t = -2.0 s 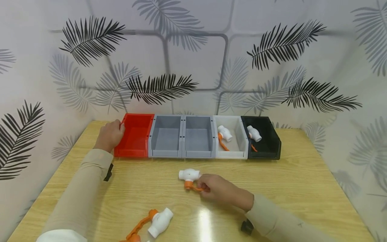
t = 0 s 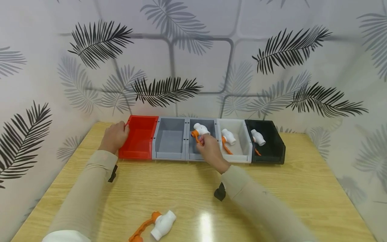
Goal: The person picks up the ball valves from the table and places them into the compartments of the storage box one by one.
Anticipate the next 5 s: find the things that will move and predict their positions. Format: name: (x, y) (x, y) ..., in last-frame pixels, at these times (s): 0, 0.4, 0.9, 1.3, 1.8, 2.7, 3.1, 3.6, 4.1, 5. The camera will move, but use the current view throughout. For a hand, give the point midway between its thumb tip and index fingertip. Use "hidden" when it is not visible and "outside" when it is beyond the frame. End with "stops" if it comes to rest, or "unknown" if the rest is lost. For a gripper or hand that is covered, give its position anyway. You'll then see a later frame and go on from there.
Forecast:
right hand: (200, 142) (198, 143) (198, 142) (198, 143) (196, 145) (199, 143) (219, 151) (257, 153) (278, 142) (274, 131)

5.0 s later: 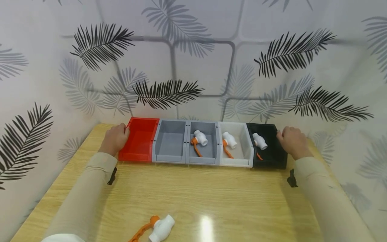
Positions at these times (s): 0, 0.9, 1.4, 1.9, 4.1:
left hand: (133, 130) (133, 130) (132, 129) (128, 134) (132, 239)

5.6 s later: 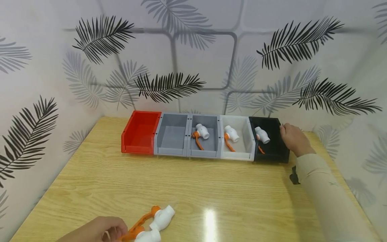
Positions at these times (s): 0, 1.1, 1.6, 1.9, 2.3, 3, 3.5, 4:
white ball valve with orange handle: (146, 237) (158, 159) (167, 138) (171, 130) (173, 128) (178, 131) stops
left hand: (132, 225) (148, 164) (159, 144) (164, 136) (169, 131) (175, 132) (175, 134) (176, 137)

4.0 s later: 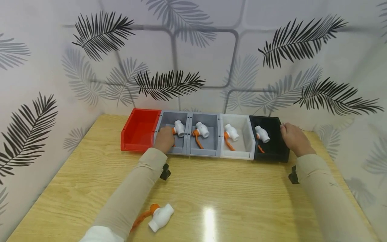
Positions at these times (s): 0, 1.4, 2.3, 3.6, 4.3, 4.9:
left hand: (176, 135) (162, 172) (152, 204) (152, 209) stops

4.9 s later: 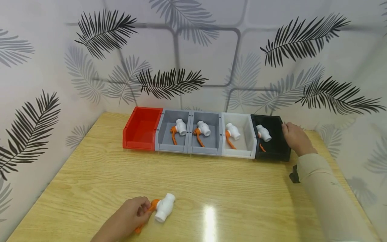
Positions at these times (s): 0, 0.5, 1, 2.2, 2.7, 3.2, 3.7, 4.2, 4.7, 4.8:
white ball valve with orange handle: (163, 207) (158, 198) (146, 177) (138, 145) (139, 139) (143, 134) (145, 129) (147, 126) stops
left hand: (156, 205) (151, 198) (140, 182) (133, 153) (135, 146) (139, 141) (143, 136) (145, 132) (147, 129) (148, 129)

